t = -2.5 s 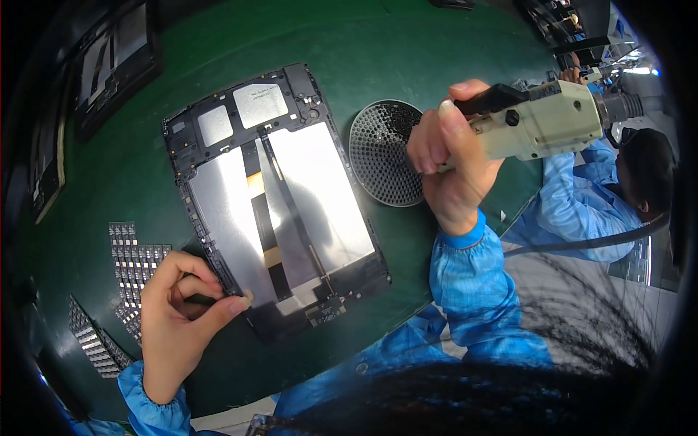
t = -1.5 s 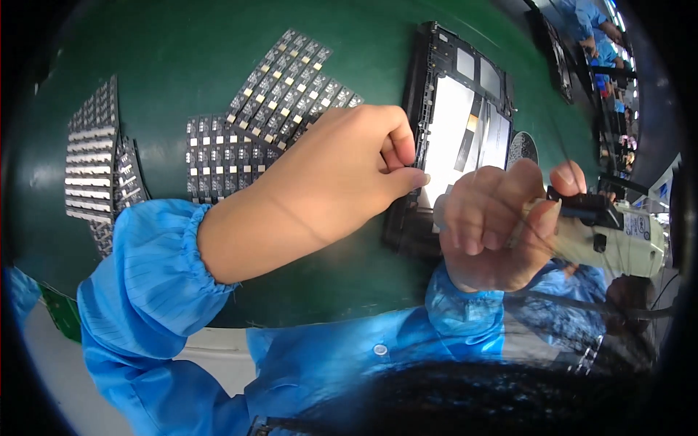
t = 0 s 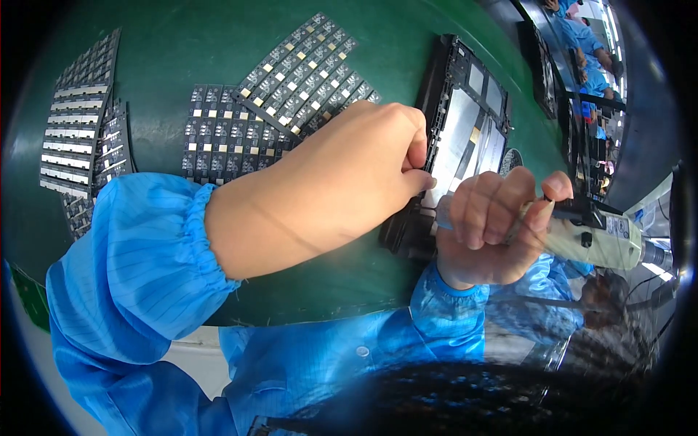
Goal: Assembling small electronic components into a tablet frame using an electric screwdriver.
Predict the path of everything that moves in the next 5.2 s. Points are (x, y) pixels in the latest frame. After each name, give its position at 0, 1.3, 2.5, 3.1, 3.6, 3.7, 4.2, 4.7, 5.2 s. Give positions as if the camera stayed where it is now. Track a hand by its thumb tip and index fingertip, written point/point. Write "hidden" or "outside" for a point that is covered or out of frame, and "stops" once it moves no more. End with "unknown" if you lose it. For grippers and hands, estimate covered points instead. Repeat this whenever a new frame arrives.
cream electric screwdriver: (583, 234) (564, 226) (591, 228) (581, 210) (575, 214) (583, 218) (596, 258) (594, 258) (595, 250)
black tablet frame with silver plate: outside outside outside outside hidden hidden (501, 206) (501, 196) (501, 196)
notched panel of small circuit boards: (303, 82) (303, 82) (303, 82) (303, 82) (303, 82) (303, 82) (303, 82) (339, 112) (331, 115)
left hand: (411, 169)/(408, 160) (408, 270)/(430, 187) unknown
right hand: (547, 208)/(551, 182) (506, 222)/(517, 190) (568, 207)/(572, 190) (558, 185)/(560, 174) (556, 190)/(556, 179) (566, 197)/(568, 182) (587, 243)/(591, 220) (586, 243)/(588, 218) (590, 235)/(590, 209)

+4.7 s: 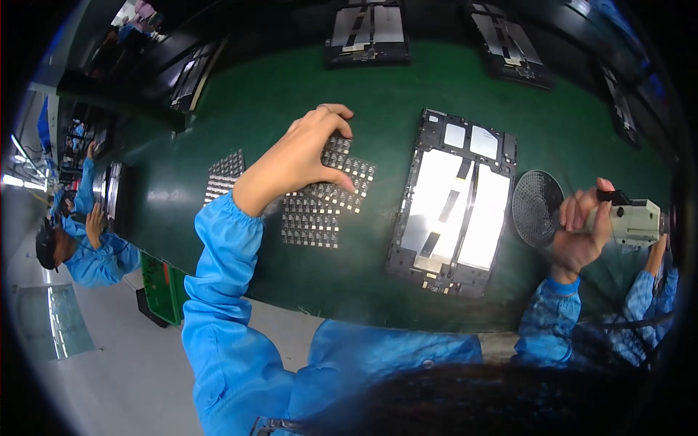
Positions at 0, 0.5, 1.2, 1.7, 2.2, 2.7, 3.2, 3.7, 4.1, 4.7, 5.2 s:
cream electric screwdriver: (628, 222) (622, 211) (591, 198) (598, 207) (571, 208) (568, 206) (470, 189) (454, 186) (454, 185) (465, 186) (457, 194)
notched panel of small circuit boards: (340, 177) (337, 180) (371, 216) (321, 171) stops
small circuit board strip: hidden hidden hidden (333, 149) (409, 226) (409, 230) (408, 222) (409, 224) hidden hidden hidden
left hand: (350, 178)/(351, 129) (342, 150)/(337, 143) (376, 196)/(377, 190) (329, 146)/(329, 141) (397, 222)/(409, 215) (397, 225)/(406, 216) (403, 228)/(397, 208) (397, 234)/(391, 216) (398, 233)/(392, 215) (400, 227)/(386, 206) (398, 232)/(393, 208)
right hand: (607, 207)/(599, 174) (608, 194)/(595, 162) (584, 194)/(551, 143) (596, 197)/(565, 147) (594, 212)/(563, 151) (591, 208)/(555, 147) (430, 178)/(423, 138) (422, 181)/(419, 157) (416, 179)/(415, 158) (446, 180)/(424, 155) (415, 191)/(427, 166)

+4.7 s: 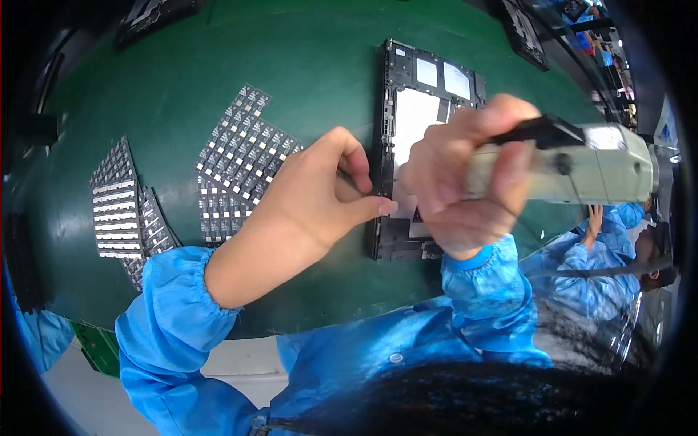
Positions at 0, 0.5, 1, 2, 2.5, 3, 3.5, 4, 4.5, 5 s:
cream electric screwdriver: (567, 167) (554, 176) (546, 172) (533, 185) (623, 183) (589, 177) (587, 170) (604, 175) (548, 195) (548, 190)
left hand: (384, 203)/(354, 178) (380, 210)/(365, 180) (378, 213)/(362, 181) (385, 201)/(364, 175) (388, 231)/(371, 184) (368, 201)/(355, 154) (369, 201)/(357, 154) (391, 190)/(375, 150) (379, 184)/(368, 151) (385, 180)/(371, 147)
right hand: (529, 153)/(482, 110) (486, 168)/(466, 125) (454, 154)/(459, 128) (388, 175)/(426, 144) (604, 162)/(604, 131) (550, 157)/(558, 140) (545, 154)/(550, 139) (576, 154)/(574, 128) (461, 182)/(488, 139) (434, 180)/(463, 151)

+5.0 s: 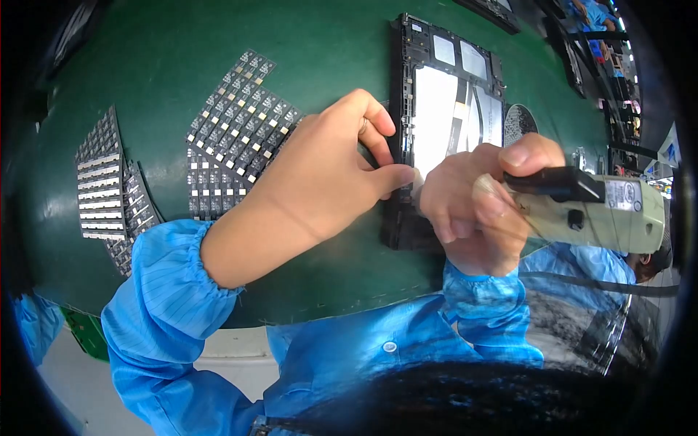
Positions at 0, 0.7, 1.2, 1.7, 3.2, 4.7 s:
cream electric screwdriver: (583, 213) (531, 177) (634, 204) (623, 194) (611, 185) (633, 200)
black tablet frame with silver plate: (449, 131) (449, 131) (476, 134) outside stops
black tablet frame with silver plate: outside outside outside outside (418, 117) (474, 105)
left hand: (395, 174)/(383, 136) (393, 199)/(375, 156) (429, 223)/(391, 159) outside (393, 241)/(387, 157) (288, 38)/(293, 23)
right hand: (459, 184)/(496, 154) (426, 179)/(454, 156) (619, 170)/(622, 153) (599, 169)/(603, 153) (575, 163)/(581, 146) (607, 170)/(610, 152)

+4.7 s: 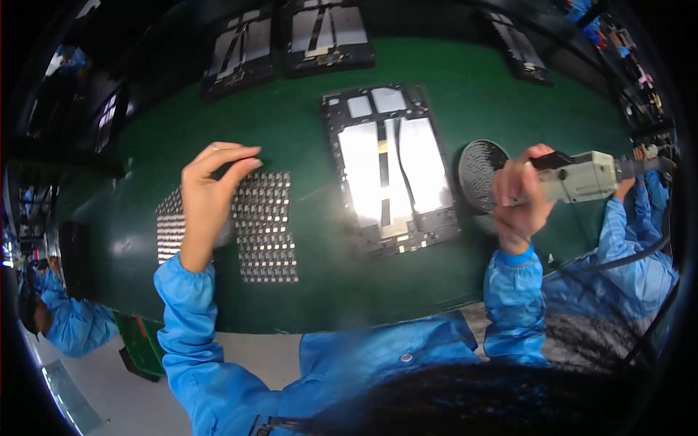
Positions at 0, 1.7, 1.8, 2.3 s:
cream electric screwdriver: (576, 179) (427, 187) (426, 184) (416, 148)
left hand: (257, 166)/(257, 157) (354, 233)/(338, 212) (353, 231)/(338, 208) (346, 230)/(329, 183)
right hand: (526, 165)/(529, 144) (343, 190)/(353, 168) (338, 194)/(347, 172) (324, 194)/(337, 163)

